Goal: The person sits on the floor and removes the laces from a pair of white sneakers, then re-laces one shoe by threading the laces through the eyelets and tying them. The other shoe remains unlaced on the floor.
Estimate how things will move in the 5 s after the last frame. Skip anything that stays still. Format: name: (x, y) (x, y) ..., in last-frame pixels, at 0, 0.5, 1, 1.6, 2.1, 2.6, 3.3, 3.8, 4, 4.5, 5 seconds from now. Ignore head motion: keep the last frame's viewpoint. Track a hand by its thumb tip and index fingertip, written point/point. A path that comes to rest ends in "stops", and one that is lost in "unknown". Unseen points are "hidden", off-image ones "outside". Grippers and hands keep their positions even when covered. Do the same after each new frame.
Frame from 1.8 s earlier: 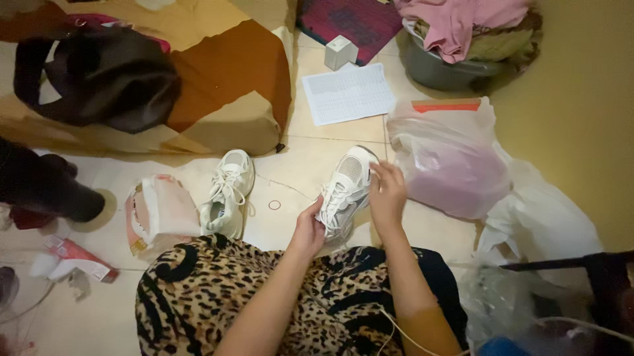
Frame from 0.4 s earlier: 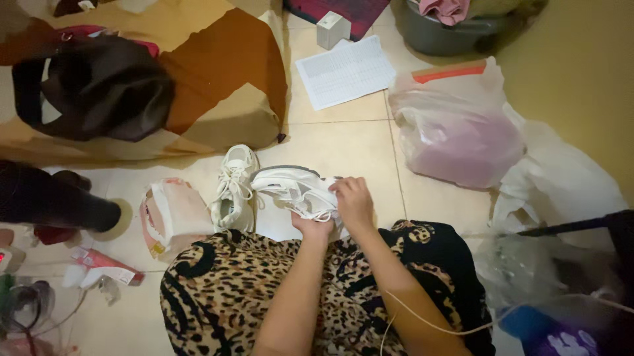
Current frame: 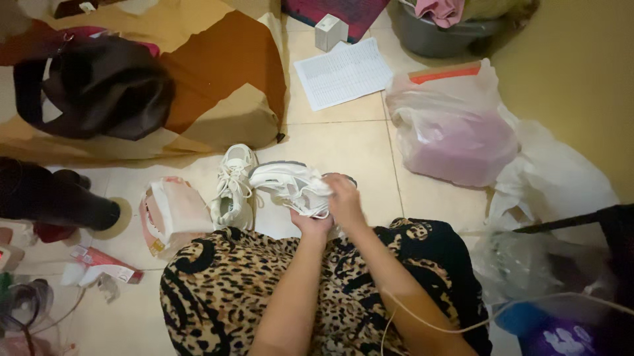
white sneaker: (299, 189) (302, 183) (301, 180) (302, 176) (325, 171) (330, 166) (348, 168) (354, 168) (362, 173) stops
crumpled white wipe: (321, 185) (357, 182) (360, 202) (333, 189) (337, 193) (325, 185) (336, 179) (347, 183) (396, 154) (361, 172) (352, 185)
left hand: (290, 200)/(303, 182) (284, 196)/(296, 181) (282, 191)/(295, 178) (286, 191)/(300, 177) (302, 189)/(321, 175) (307, 185)/(325, 174) (319, 181)/(338, 174) (325, 182)/(343, 177) (335, 186)/(353, 179) (337, 184)/(355, 179) (338, 185)/(358, 184)
right hand: (330, 195)/(325, 180) (354, 183)/(357, 175) (363, 205)/(363, 199) (338, 196)/(332, 184) (337, 194)/(335, 184) (340, 195)/(329, 180) (353, 184)/(343, 173) (356, 183)/(359, 174) (396, 157)/(401, 152) (373, 177)/(367, 167) (362, 182)/(356, 175)

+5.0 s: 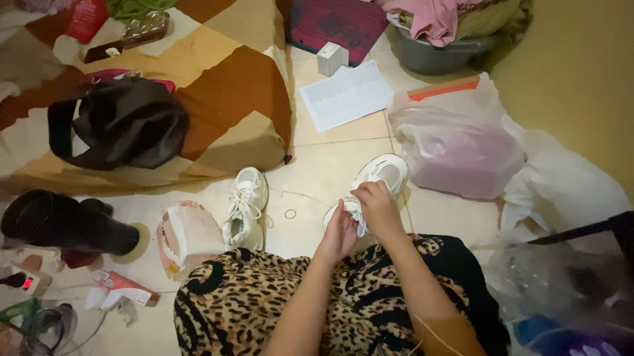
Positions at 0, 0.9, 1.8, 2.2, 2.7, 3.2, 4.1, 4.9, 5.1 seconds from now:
white sneaker: (369, 188) (377, 189) (375, 192) (373, 194) (337, 185) (344, 189) (325, 189) (335, 229) (333, 231)
crumpled white wipe: (354, 200) (403, 159) (407, 157) (406, 157) (367, 182) (358, 173) (356, 238) (343, 206) (339, 208)
left hand: (341, 200)/(361, 198) (335, 200)/(363, 200) (325, 197)/(359, 193) (321, 204)/(359, 198) (315, 206)/(330, 195) (318, 207)/(333, 197) (300, 208)/(317, 195) (315, 214)/(329, 210) (314, 213)/(328, 210)
right hand: (363, 196)/(357, 190) (411, 163)/(404, 156) (406, 161)/(409, 154) (404, 168)/(409, 162) (363, 192)/(371, 191) (366, 183)/(365, 176) (363, 227)/(366, 221) (345, 214)/(341, 201) (335, 214)/(340, 207)

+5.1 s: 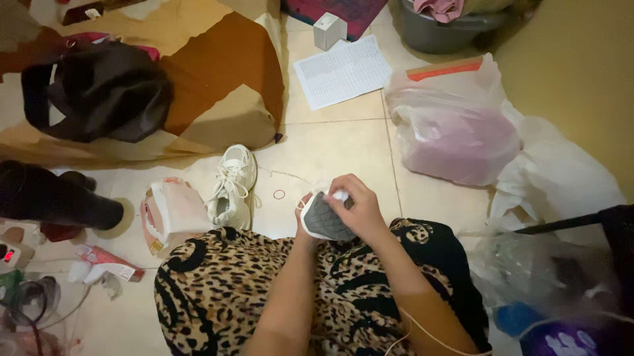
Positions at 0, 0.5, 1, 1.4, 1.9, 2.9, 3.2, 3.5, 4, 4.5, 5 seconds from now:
white sneaker: (325, 215) (346, 192) (343, 191) (320, 192) (334, 203) (334, 203) (337, 198) (331, 177) (319, 218) (326, 223) (329, 231)
crumpled white wipe: (332, 192) (374, 166) (392, 173) (379, 180) (347, 185) (333, 201) (370, 183) (408, 176) (305, 250) (298, 252) (306, 198)
left hand: (306, 196)/(321, 193) (309, 184)/(322, 180) (310, 185)/(311, 199) (302, 190)/(312, 186) (311, 185)/(331, 193) (289, 185)/(333, 187) (289, 184)/(318, 193) (277, 186)/(297, 180) (280, 182)/(291, 200) (269, 186)/(298, 204) (271, 188)/(301, 205)
right hand: (328, 198)/(333, 191) (377, 175)/(376, 166) (397, 167)/(394, 165) (383, 173)/(381, 173) (354, 184)/(349, 177) (337, 205)/(335, 197) (370, 181)/(371, 176) (415, 166)/(413, 163) (317, 249)/(298, 248) (316, 248)/(297, 250) (318, 212)/(304, 207)

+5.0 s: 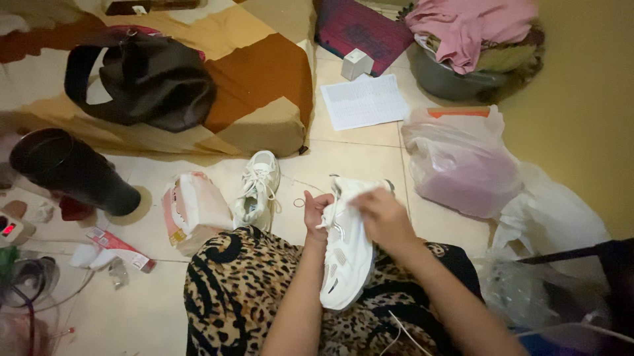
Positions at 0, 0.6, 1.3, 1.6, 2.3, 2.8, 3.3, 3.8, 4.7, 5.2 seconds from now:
white sneaker: (352, 237) (337, 231) (335, 229) (334, 228) (335, 227) (368, 201) (373, 187) (362, 188) (341, 175) (342, 179)
crumpled white wipe: (353, 198) (351, 191) (352, 203) (339, 218) (404, 193) (388, 207) (407, 201) (412, 192) (352, 153) (350, 157)
left hand: (303, 192)/(328, 211) (281, 200)/(298, 192) (300, 210)/(327, 197) (298, 212)/(323, 198) (295, 200)/(306, 198) (381, 228)/(370, 230) (363, 200)/(357, 195) (347, 176)/(353, 180) (306, 168)/(338, 166) (306, 172)/(338, 172)
right hand: (360, 211)/(351, 204) (364, 199)/(350, 187) (355, 202)/(345, 196) (348, 218)/(339, 207) (403, 192)/(403, 186) (397, 187)/(382, 190) (385, 188)/(395, 180) (421, 191)/(415, 180) (353, 166)/(350, 153) (351, 168)/(350, 158)

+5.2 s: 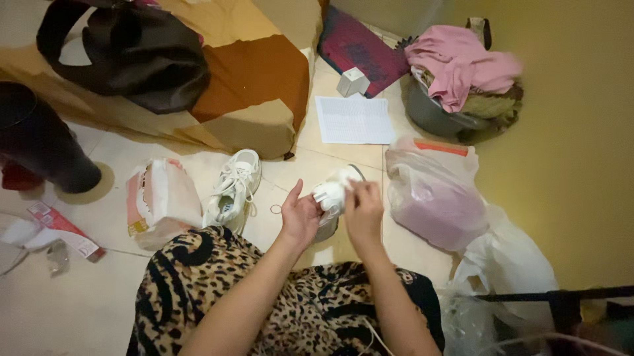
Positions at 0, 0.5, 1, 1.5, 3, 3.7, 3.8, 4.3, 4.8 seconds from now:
white sneaker: (334, 198) (338, 214) (316, 228) (321, 226) (321, 225) (316, 228) (316, 228) (317, 227) (338, 223)
crumpled white wipe: (348, 179) (375, 175) (332, 216) (343, 209) (360, 221) (334, 239) (322, 244) (327, 241) (371, 221)
left hand: (299, 183)/(331, 190) (305, 180)/(322, 190) (303, 177)/(317, 202) (314, 181)/(311, 204) (308, 186)/(303, 204) (300, 185)/(298, 200) (299, 186)/(296, 200) (297, 185)/(295, 199) (335, 229)/(328, 228)
right hand: (347, 190)/(348, 180) (373, 180)/(375, 180) (334, 223)/(338, 217) (348, 215)/(347, 210) (356, 220)/(359, 214) (328, 242)/(328, 234) (317, 250)/(315, 242) (327, 243)/(326, 235) (375, 222)/(377, 219)

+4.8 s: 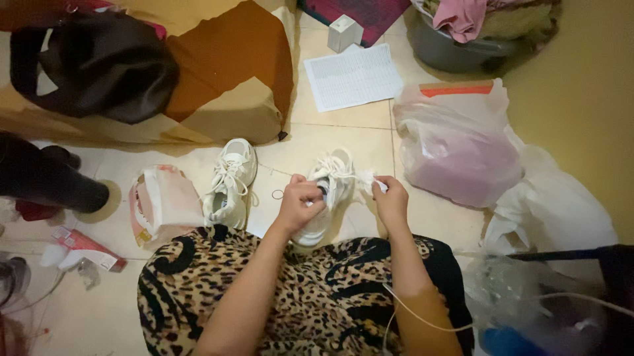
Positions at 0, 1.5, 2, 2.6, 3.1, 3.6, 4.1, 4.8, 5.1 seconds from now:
white sneaker: (325, 196) (326, 193) (326, 196) (322, 198) (327, 200) (334, 185) (330, 174) (329, 189) (325, 194)
crumpled white wipe: (371, 183) (329, 201) (324, 202) (324, 205) (328, 209) (338, 206) (378, 190) (372, 181) (357, 184)
left hand: (322, 204)/(315, 203) (304, 203)/(312, 201) (315, 200)/(317, 198) (319, 204)/(322, 204) (316, 206)/(316, 207) (319, 207)/(324, 208) (310, 177)/(305, 181) (335, 196)/(331, 198) (340, 202)/(332, 203)
right hand: (374, 184)/(377, 180) (321, 203)/(332, 198) (317, 206)/(328, 200) (323, 213)/(327, 205) (324, 211)/(333, 204) (332, 208)/(338, 199) (387, 182)/(376, 179) (378, 181)/(373, 173) (366, 185)/(362, 178)

